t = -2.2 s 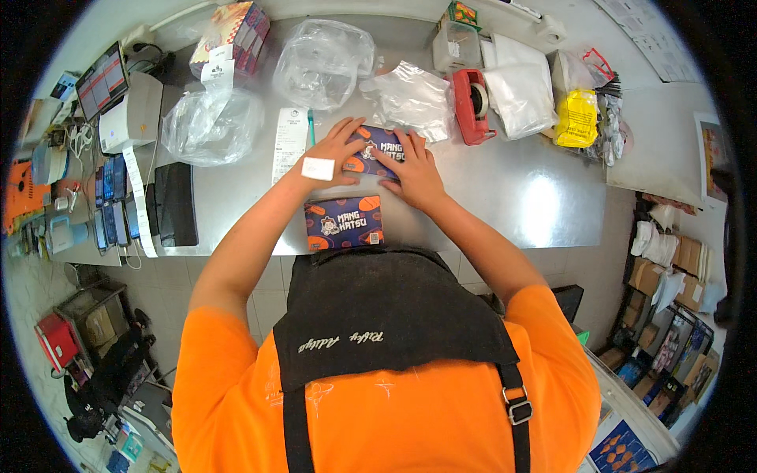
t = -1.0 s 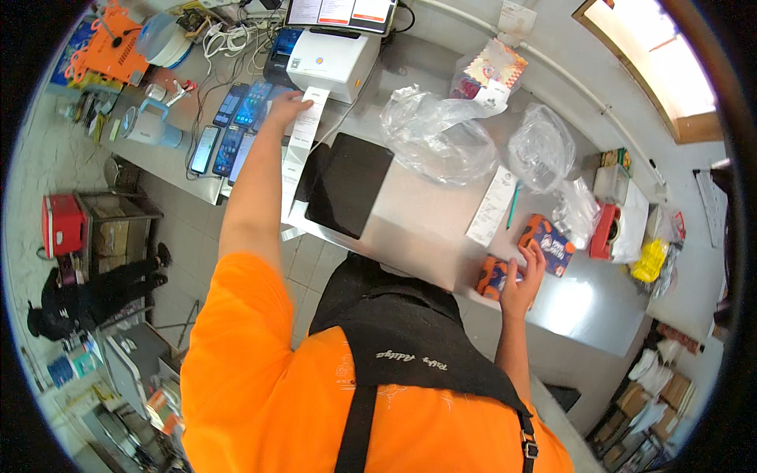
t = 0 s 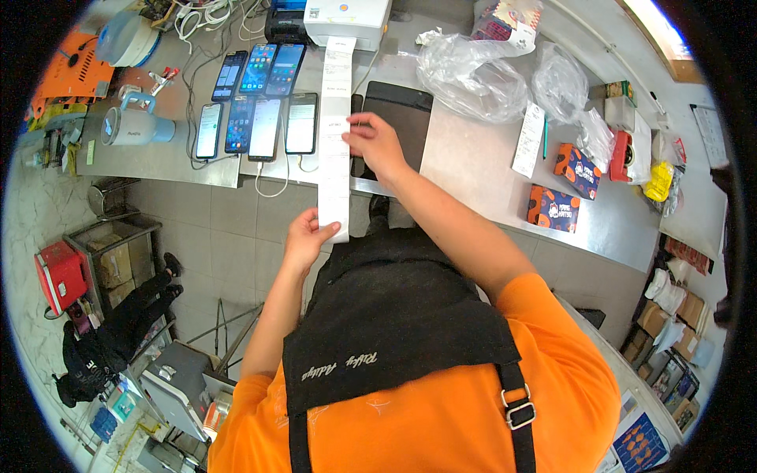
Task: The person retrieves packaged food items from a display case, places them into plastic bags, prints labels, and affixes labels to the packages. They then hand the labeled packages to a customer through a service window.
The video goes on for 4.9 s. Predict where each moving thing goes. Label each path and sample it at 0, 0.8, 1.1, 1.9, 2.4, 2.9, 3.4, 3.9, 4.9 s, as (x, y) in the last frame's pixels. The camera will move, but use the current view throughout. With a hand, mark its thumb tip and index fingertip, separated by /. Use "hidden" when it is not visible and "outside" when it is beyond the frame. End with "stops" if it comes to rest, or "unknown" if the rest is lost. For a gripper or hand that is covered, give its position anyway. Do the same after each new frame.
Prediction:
blue and orange Mang Katsu box: (554, 208) (554, 208) (554, 208) (554, 208) (554, 208) (554, 208) (554, 208) (544, 206) (583, 188)
long white label strip: (336, 140) (325, 135) (330, 127) (336, 100) (333, 101) (323, 118) (332, 106) stops
small white printed sticker: hidden hidden hidden hidden (338, 65) (329, 63) (585, 210) (593, 203) (611, 186)
small white printed sticker: hidden hidden hidden hidden hidden hidden (616, 219) (569, 194) (616, 129)
small white printed sticker: hidden (267, 254) (265, 246) hidden hidden hidden (496, 183) (522, 208) hidden
left hand: (338, 224)/(332, 211) (313, 227)/(307, 217) (308, 216)/(296, 203) (339, 103)/(343, 83) (348, 78)/(349, 70) (331, 84)/(327, 65) (512, 212)/(538, 177) (523, 221)/(555, 188) (595, 184)/(560, 168)
right hand: (342, 136)/(346, 120) (340, 81)/(347, 66) (344, 82)/(349, 73) (346, 86)/(350, 82) (352, 68)/(344, 50) (340, 72)/(334, 47) (589, 221)/(611, 225) (557, 210)/(579, 204) (613, 178)/(621, 139)

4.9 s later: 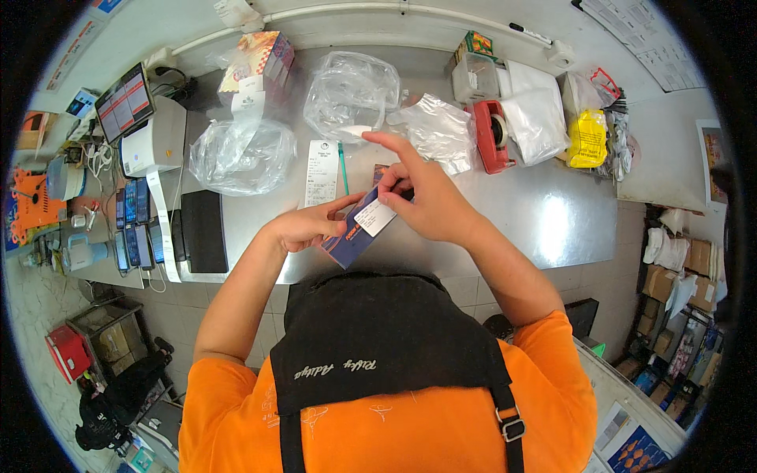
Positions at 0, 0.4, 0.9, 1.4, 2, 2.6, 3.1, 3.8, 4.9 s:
blue and orange Mang Katsu box: (386, 175) (386, 175) (410, 187) (403, 195) (410, 196) (411, 197) (412, 197) (412, 198) (407, 203)
blue and orange Mang Katsu box: (361, 227) (368, 214) (363, 217) (351, 241) (342, 233) stops
small white printed sticker: (375, 216) (379, 207) (369, 235) hidden hidden hidden hidden hidden hidden
small white printed sticker: (356, 130) (367, 148) (390, 160) (405, 168) hidden hidden hidden hidden (392, 184)
small white printed sticker: hidden hidden (300, 213) (318, 246) (133, 165) (124, 155) hidden hidden hidden
left hand: (343, 226)/(362, 202) (358, 219)/(368, 205) (351, 253)/(361, 189) (334, 259)/(362, 215) (144, 120)/(121, 121) (134, 107)/(106, 113) (117, 123)/(117, 118) (115, 128)/(109, 121) (272, 181)/(264, 166)
right hand: (388, 199)/(371, 138) (370, 219)/(375, 158) (410, 199)/(431, 162) (412, 219)/(411, 176) (416, 217)/(417, 179) (417, 217)/(417, 178) (418, 219)/(417, 178) (418, 221)/(418, 181) (401, 226)/(395, 191)

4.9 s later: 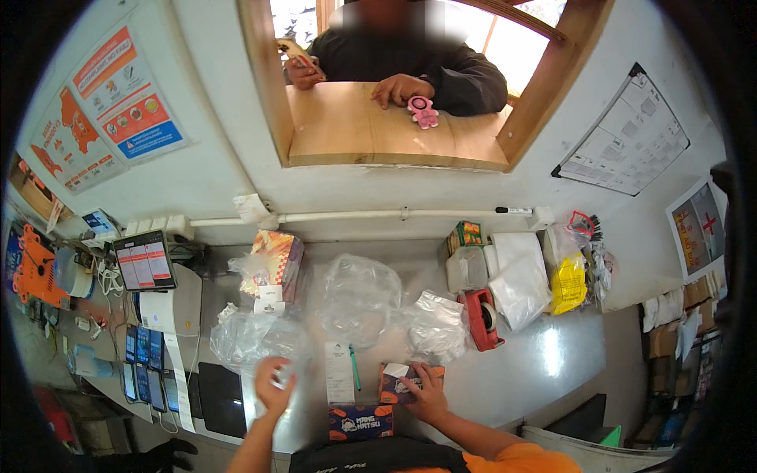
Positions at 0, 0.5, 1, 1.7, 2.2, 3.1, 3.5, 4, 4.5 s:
small white printed sticker: (396, 370) (383, 376) (386, 377) (392, 376) (395, 374) (389, 377) (386, 379) (381, 390) (379, 402)
small white printed sticker: hidden (362, 415) (371, 400) (373, 406) (375, 410) (369, 409) (368, 411) (365, 418) (367, 421)
left hand: (292, 376)/(285, 364) (392, 410)/(390, 384) (393, 405)/(399, 375) (397, 407)/(403, 372) (405, 408)/(404, 370) (403, 408)/(403, 372) (402, 407)/(402, 374) (399, 412)/(398, 382) (401, 410)/(399, 384)
right hand: (405, 403)/(399, 379) (403, 404)/(391, 385) (403, 404)/(394, 387) (405, 402)/(398, 383) (407, 403)/(401, 384) (404, 403)/(397, 386) (403, 404)/(393, 388) (399, 406)/(389, 394) (388, 413)/(390, 393)

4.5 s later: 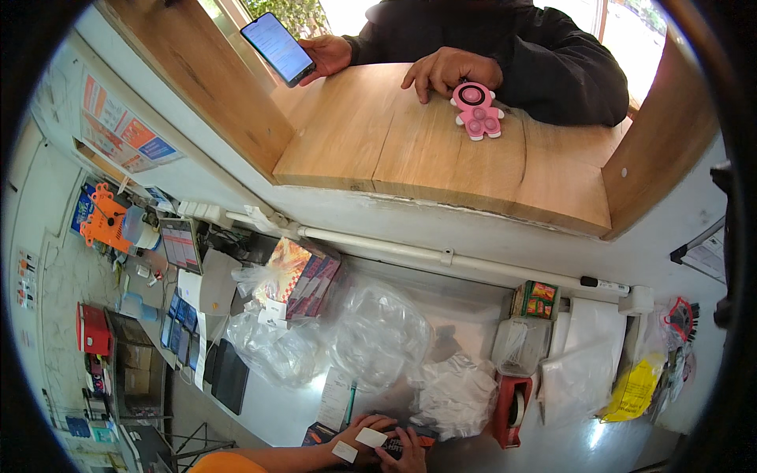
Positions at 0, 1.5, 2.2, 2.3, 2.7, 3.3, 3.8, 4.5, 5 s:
blue and orange Mang Katsu box: (401, 445) (402, 447) (394, 442) (392, 443) (377, 437) (395, 442) stops
small white printed sticker: (371, 438) (376, 442) (362, 441) (356, 437) (343, 432) (360, 435) (363, 431) stops
small white printed sticker: (344, 452) (334, 445) (314, 452) (307, 451) (297, 450) (310, 446) (317, 445) stops
left hand: (385, 456)/(397, 431) (380, 457)/(389, 422) (353, 441)/(355, 434) (347, 440)/(347, 432) (340, 442)/(335, 427) (352, 443)/(353, 428) (357, 440)/(355, 423) stops
right hand: (375, 451)/(385, 434) (379, 454)/(392, 435) (382, 457)/(397, 439) (385, 457)/(398, 442) (385, 426)/(399, 411) (368, 450)/(371, 428) (372, 381)/(374, 371) (300, 35)/(295, 27) (297, 31)/(295, 24)

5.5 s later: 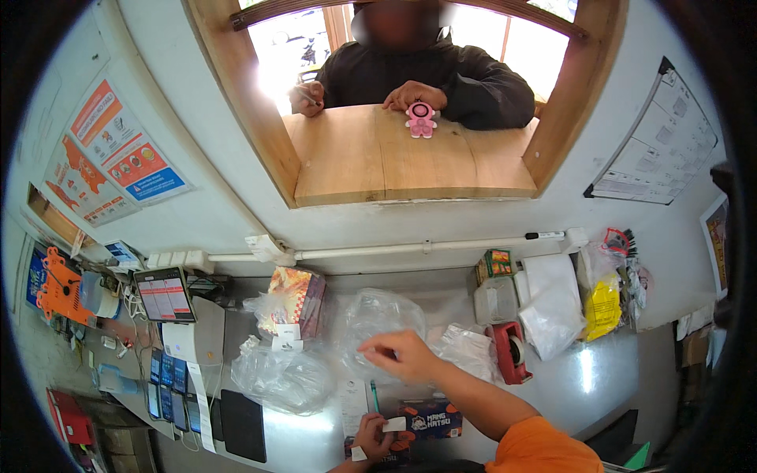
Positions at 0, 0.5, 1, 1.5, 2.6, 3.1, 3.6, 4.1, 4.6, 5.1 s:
blue and orange Mang Katsu box: (429, 420) (429, 420) (429, 420) (431, 417) (438, 447) (439, 444) (459, 432) (462, 425) stops
small white printed sticker: (394, 425) (399, 422) (414, 439) hidden (444, 453) (447, 438) hidden hidden hidden hidden
small white printed sticker: (358, 453) (359, 448) (353, 459) (368, 433) hidden hidden (435, 432) (421, 455) (339, 444) hidden
left hand: (392, 431)/(384, 421) (391, 427)/(389, 419) (405, 440)/(403, 434) (412, 433)/(412, 402) (415, 465)/(429, 418) (426, 462)/(432, 411) (435, 456)/(466, 410) (436, 426)/(448, 403) (354, 424)/(345, 406) (199, 378)/(189, 364)
right hand: (368, 353)/(360, 345) (471, 329)/(463, 297) (416, 455)/(420, 440) (479, 425)/(480, 422) (460, 446)/(464, 413) (458, 442)/(462, 411) (460, 449)/(466, 433) (436, 461)/(434, 455) (417, 454)/(416, 450) (375, 444)/(378, 440)

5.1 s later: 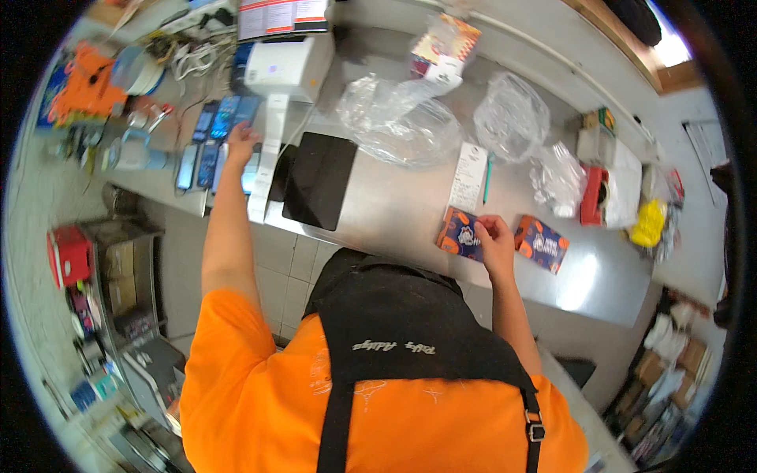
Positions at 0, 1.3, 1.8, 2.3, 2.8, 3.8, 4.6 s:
blue and orange Mang Katsu box: (466, 235) (466, 235) (469, 235) (465, 233) (465, 235) (484, 229) (484, 229)
long white label strip: (269, 157) (273, 141) (271, 159) stops
small white printed sticker: hidden (267, 195) (419, 229) (435, 229) (432, 234) (489, 207) (480, 228)
left hand: (257, 135)/(246, 121) (297, 183)/(297, 162) (433, 253)/(468, 215) (443, 248)/(481, 212) (443, 250)/(479, 213) (496, 179)/(506, 151) (472, 198)/(475, 179)
right hand: (477, 225)/(479, 222) (470, 257)/(476, 226) (527, 259)/(534, 232) (533, 247)/(533, 202) (520, 252)/(520, 212) (512, 214)/(509, 209) (491, 231)/(494, 224)

